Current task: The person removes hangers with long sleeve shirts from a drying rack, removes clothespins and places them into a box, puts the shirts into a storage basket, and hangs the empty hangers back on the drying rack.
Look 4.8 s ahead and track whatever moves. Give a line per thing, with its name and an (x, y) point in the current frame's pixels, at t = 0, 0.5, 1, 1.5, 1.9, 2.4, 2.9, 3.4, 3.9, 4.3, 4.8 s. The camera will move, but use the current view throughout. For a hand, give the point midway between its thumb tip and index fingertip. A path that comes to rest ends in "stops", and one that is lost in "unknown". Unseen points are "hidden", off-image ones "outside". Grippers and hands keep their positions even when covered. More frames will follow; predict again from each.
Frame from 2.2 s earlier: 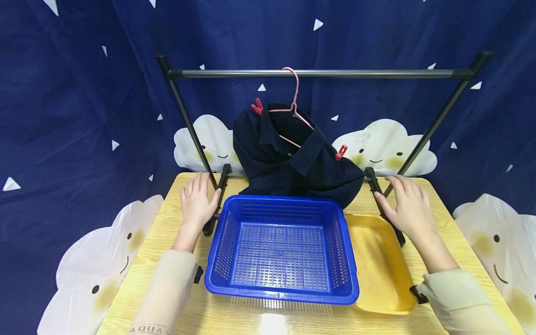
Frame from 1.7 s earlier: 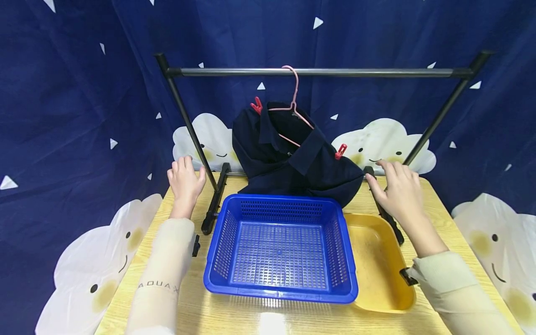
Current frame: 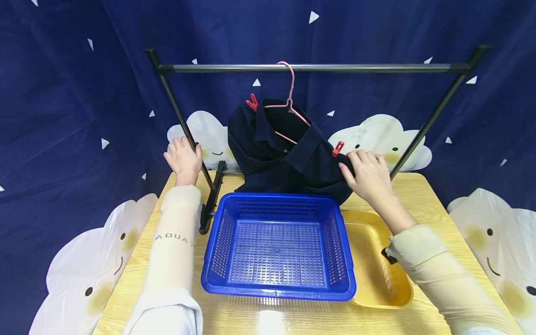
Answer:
pink clothes hanger: (290, 106) (289, 106) (289, 106) (290, 106) (290, 106) (290, 106) (293, 103) (298, 100) (300, 105) (296, 116) (291, 133)
red clothespin: (338, 149) (338, 149) (338, 149) (338, 149) (338, 149) (339, 149) (343, 147) (350, 146) (355, 152) (352, 160) (349, 173)
red clothespin: (253, 102) (253, 102) (253, 102) (253, 102) (253, 102) (253, 104) (255, 101) (258, 96) (257, 98) (253, 109) (247, 126)
right hand: (347, 161) (344, 161) (344, 160) (346, 160) (346, 159) (347, 158) (351, 155) (357, 153) (361, 158) (359, 165) (357, 174)

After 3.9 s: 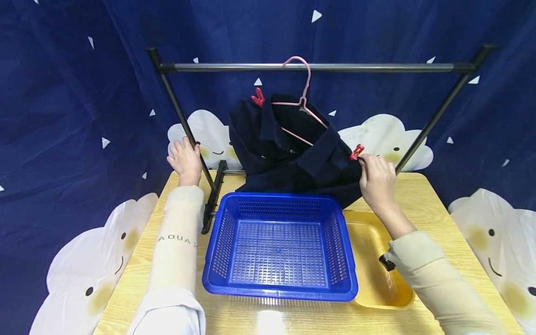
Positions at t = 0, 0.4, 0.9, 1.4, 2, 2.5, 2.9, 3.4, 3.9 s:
dark navy collared shirt: (294, 157) (292, 163) (289, 168) (287, 170) (282, 170) (279, 165) (275, 162) (273, 164) (273, 182)
pink clothes hanger: (302, 104) (298, 116) (293, 132) (288, 139) (281, 140) (287, 131) (289, 128) (308, 132) (320, 152)
red clothespin: (357, 152) (354, 160) (351, 172) (352, 175) (351, 174) (358, 169) (361, 170) (371, 181) (372, 205)
red clothespin: (259, 98) (254, 109) (248, 126) (243, 133) (233, 137) (227, 126) (218, 122) (220, 117) (233, 133)
right hand: (363, 158) (361, 165) (359, 173) (359, 174) (361, 169) (367, 166) (369, 166) (376, 180) (371, 207)

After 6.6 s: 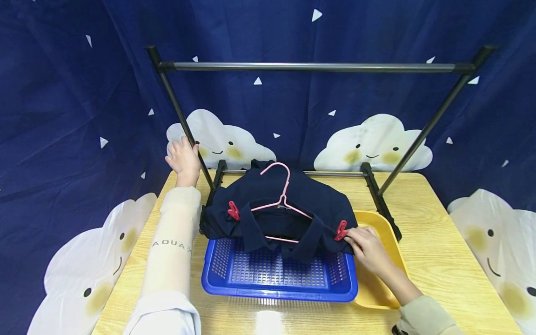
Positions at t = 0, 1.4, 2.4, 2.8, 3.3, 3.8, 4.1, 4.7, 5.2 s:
left hand: (194, 141) (219, 170) (225, 212) (224, 216) (223, 219) (219, 219) stops
right hand: (347, 237) (348, 240) (347, 237) (346, 237) (345, 236) (344, 235) (343, 235) (346, 228) (340, 222)

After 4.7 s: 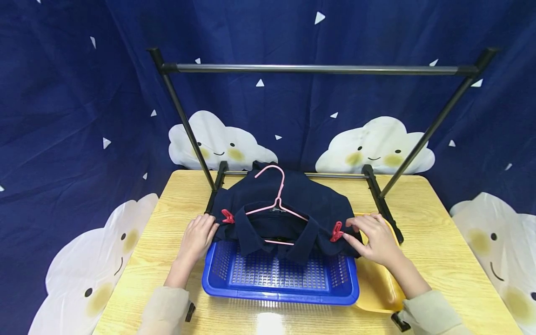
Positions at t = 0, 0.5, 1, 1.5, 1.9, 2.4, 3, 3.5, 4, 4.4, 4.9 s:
red clothespin: (336, 232) (336, 232) (336, 230) (337, 230) (337, 231) (341, 227) (348, 220) (368, 209) (385, 209) (380, 216) (376, 223)
right hand: (347, 231) (341, 225) (337, 227) (338, 230) (340, 229) (347, 225) (359, 215) (371, 209) (381, 210) (378, 217) (373, 225)

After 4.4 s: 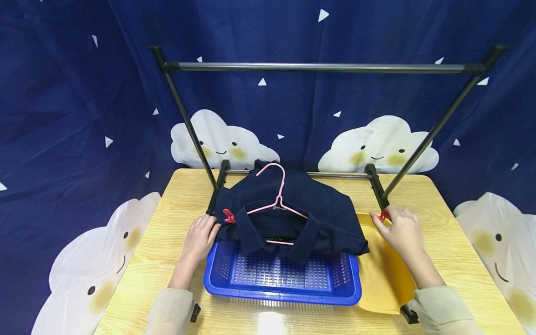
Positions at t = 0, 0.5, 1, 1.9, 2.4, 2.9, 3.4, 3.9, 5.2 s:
red clothespin: (383, 216) (378, 223) (376, 227) hidden hidden hidden (369, 241) stops
right hand: (381, 217) (376, 225) (374, 229) (372, 237) (372, 238) (371, 238) (367, 222) (353, 190) (255, 201)

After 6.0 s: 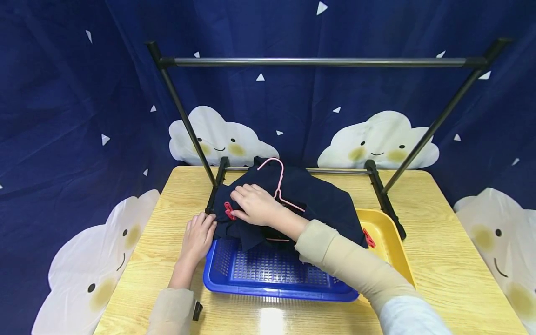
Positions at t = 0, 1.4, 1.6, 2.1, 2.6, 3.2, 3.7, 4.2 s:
red clothespin: (229, 210) (231, 212) (232, 212) (231, 204) (246, 193) (277, 187) (305, 189) (338, 191)
right hand: (236, 206) (233, 210) (233, 209) (234, 202) (248, 194) (277, 190) (304, 192) (337, 194)

